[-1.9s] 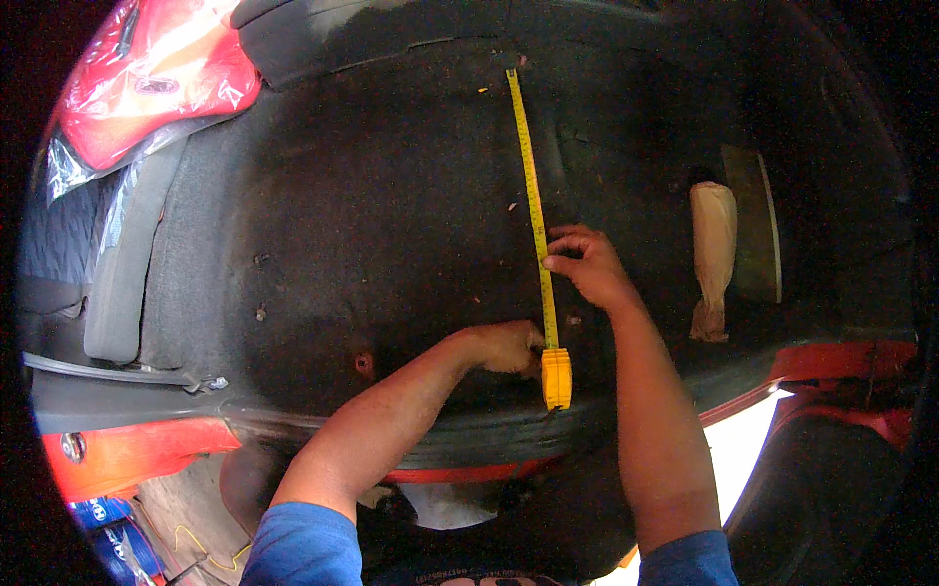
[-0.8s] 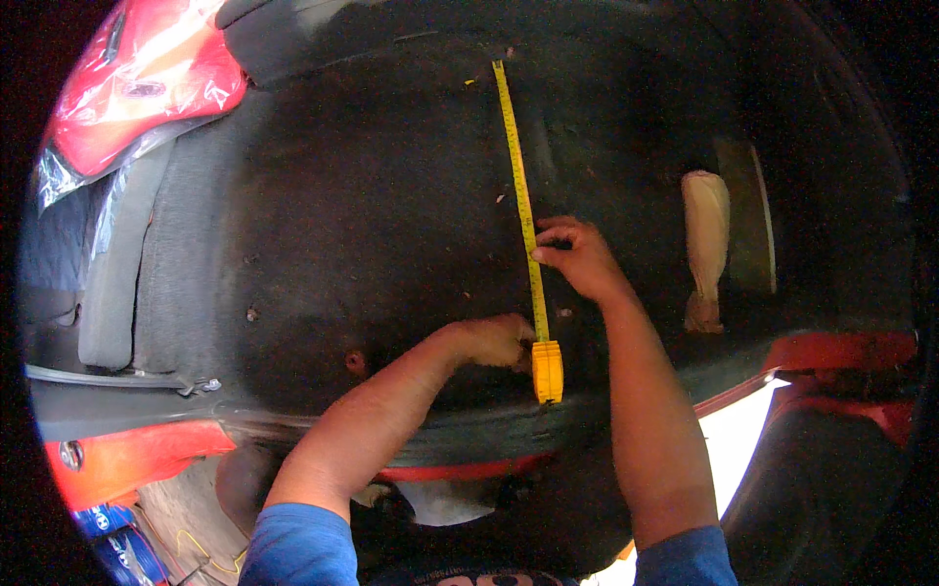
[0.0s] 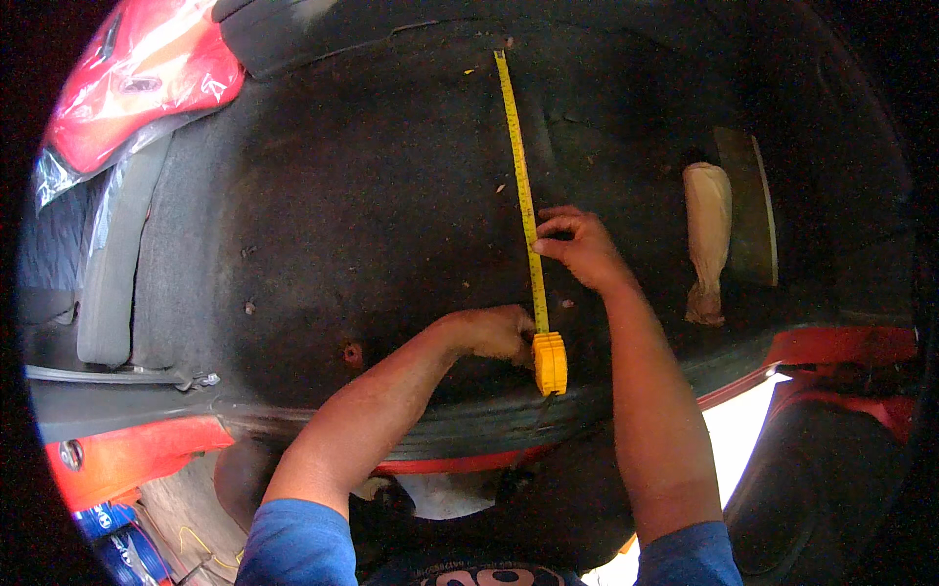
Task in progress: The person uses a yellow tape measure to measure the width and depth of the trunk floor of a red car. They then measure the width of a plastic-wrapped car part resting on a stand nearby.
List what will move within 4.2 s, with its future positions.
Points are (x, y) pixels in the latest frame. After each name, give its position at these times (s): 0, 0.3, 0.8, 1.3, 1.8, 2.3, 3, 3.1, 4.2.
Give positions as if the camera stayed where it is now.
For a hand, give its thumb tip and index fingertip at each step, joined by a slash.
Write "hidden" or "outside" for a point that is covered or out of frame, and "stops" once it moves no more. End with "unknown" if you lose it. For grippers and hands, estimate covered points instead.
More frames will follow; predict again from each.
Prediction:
yellow tape measure: (550, 363) (550, 358) (548, 357) (549, 358) (551, 356) (541, 357) (529, 356) (529, 356) (560, 353)
left hand: (528, 366)/(538, 355) (534, 363)/(543, 350) (528, 360)/(537, 348) (534, 362)/(541, 346) (534, 361)/(545, 345) (531, 356)/(544, 343) (518, 356)/(531, 343) (524, 357)/(536, 343) (535, 354)/(549, 339)

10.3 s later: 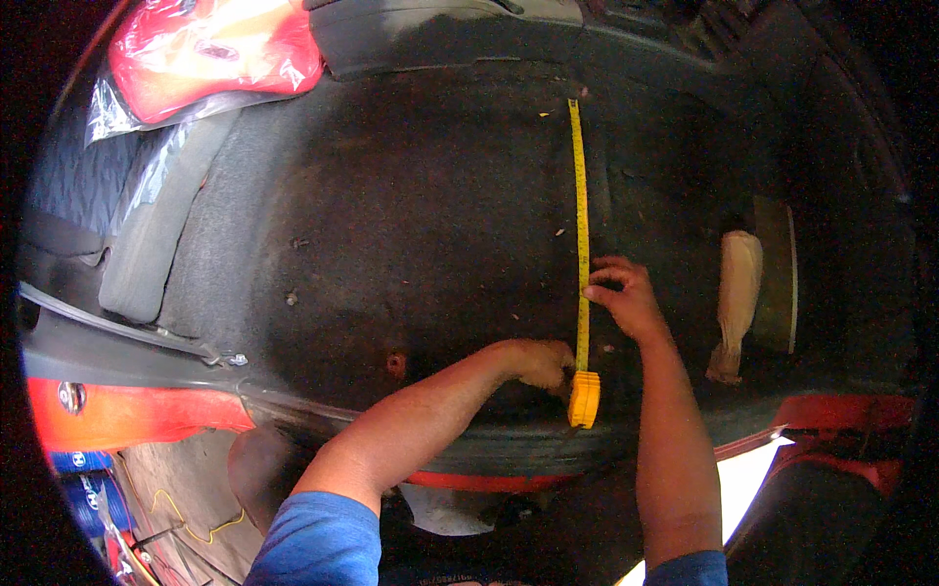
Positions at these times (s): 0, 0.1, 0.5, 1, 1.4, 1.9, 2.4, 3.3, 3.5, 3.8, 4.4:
yellow tape measure: (584, 398) (585, 399) (587, 399) (588, 398) (591, 397) (600, 394) (601, 391) (598, 376) (551, 393) (429, 364) (460, 387)
left hand: (564, 397)/(571, 387) (567, 398)/(577, 389) (566, 400)/(572, 386) (569, 400)/(583, 386) (562, 395)/(580, 383) (574, 394)/(581, 387) (566, 379)/(580, 380) (568, 375)/(564, 380) (525, 371)/(520, 378) (408, 318)/(415, 329) (336, 300)/(337, 310)
right hand: (588, 296)/(592, 281) (587, 297)/(592, 280) (591, 295)/(594, 281) (588, 295)/(593, 281) (593, 294)/(597, 282) (603, 292)/(603, 282) (599, 293)/(600, 281) (587, 262)/(589, 255) (540, 249)/(529, 255) (413, 291)/(383, 317) (456, 337)/(444, 350)

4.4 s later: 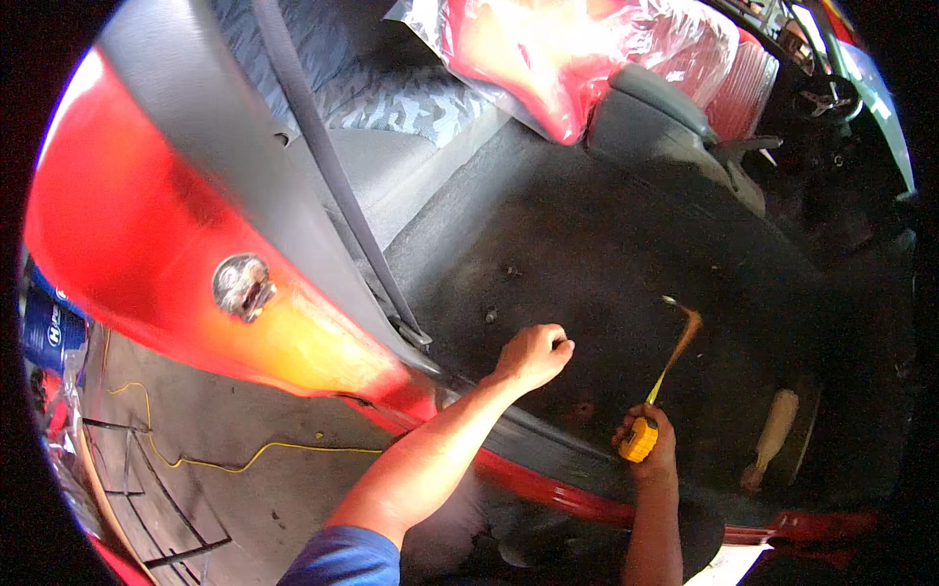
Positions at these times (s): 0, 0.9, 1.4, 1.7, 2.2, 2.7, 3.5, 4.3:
yellow tape measure: (638, 439) (560, 347) (562, 351) (558, 357) (547, 357) (546, 346) (548, 307) (631, 424)
left hand: (572, 344)/(560, 351) (496, 245)/(499, 249) (463, 181)/(453, 163) (478, 171)/(476, 161) (467, 177)/(470, 173) (457, 175)/(436, 106) (397, 153)/(399, 88) (438, 133)/(441, 110)
right hand: (652, 405)/(635, 411) (568, 309)/(555, 321) (579, 306)/(571, 321) (568, 317)/(569, 331) (557, 323)/(561, 333) (562, 314)/(562, 323) (555, 314)/(552, 321) (661, 394)/(654, 401)

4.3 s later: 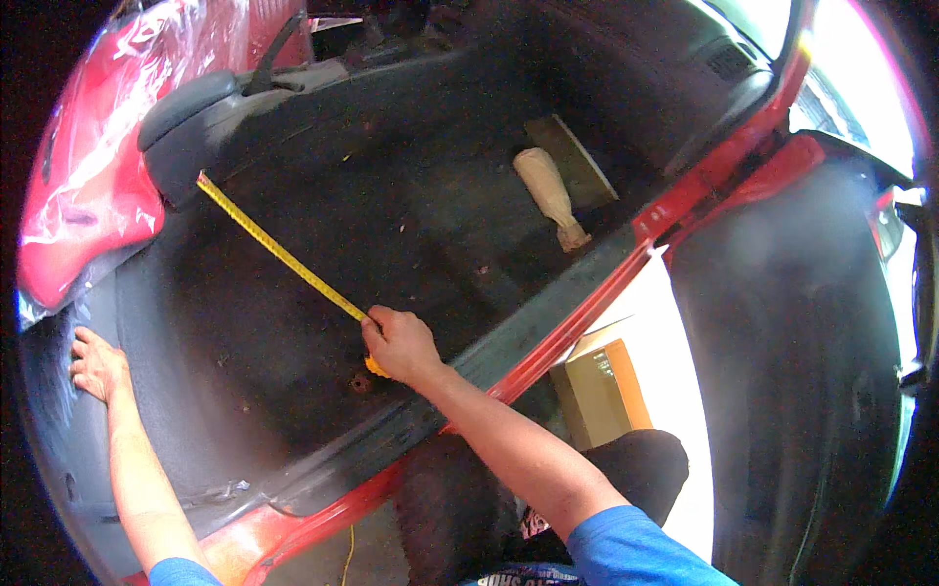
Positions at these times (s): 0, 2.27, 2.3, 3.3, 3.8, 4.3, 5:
yellow tape measure: (376, 365) (389, 372) (390, 372) (348, 346) (348, 390) (347, 412) (348, 408)
left hand: (90, 347)/(75, 333) (186, 322)/(177, 327) (210, 323)/(209, 329) (258, 336)/(270, 341) (285, 342)/(298, 350) (259, 347)/(273, 352) (291, 347)/(305, 355)
right hand: (366, 321)/(374, 327) (379, 332)/(386, 342) (379, 334)/(384, 344) (316, 313)/(314, 335) (314, 359)/(316, 377) (310, 383)/(313, 401) (309, 378)/(310, 402)

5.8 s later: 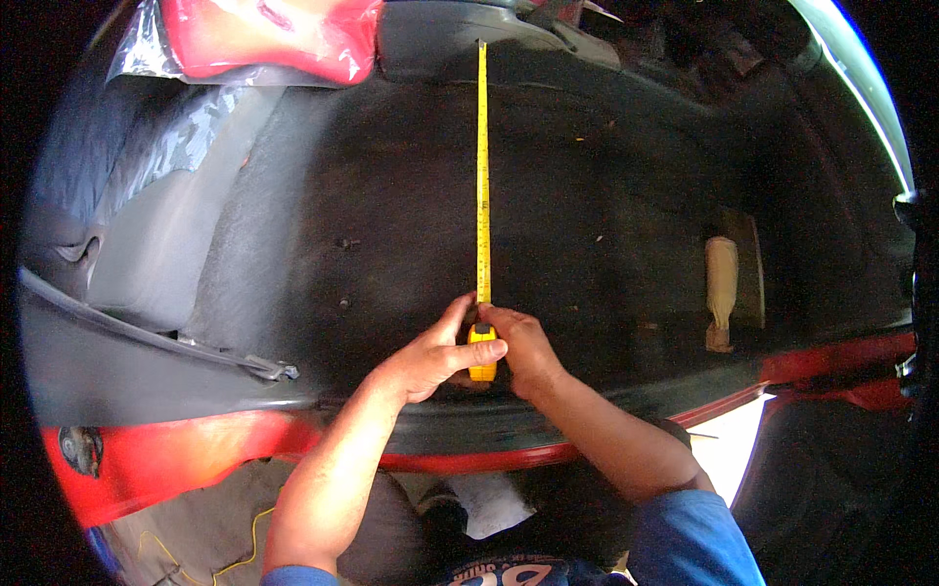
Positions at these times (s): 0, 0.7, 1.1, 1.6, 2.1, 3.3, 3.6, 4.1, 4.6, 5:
yellow tape measure: (483, 353) (381, 336) (339, 327) (355, 330) (372, 328) (366, 318) (366, 320) stops
left hand: (504, 344)/(483, 303) (395, 354)/(405, 323) (347, 340)/(349, 320) (364, 347)/(364, 325) (382, 344)/(384, 318) (380, 332)/(379, 306) (375, 333)/(376, 307) (375, 337)/(372, 313) stops
right hand: (485, 307)/(470, 314) (573, 230)/(558, 234) (644, 241)/(628, 240) (634, 301)/(642, 280) (648, 320)/(646, 310) stops

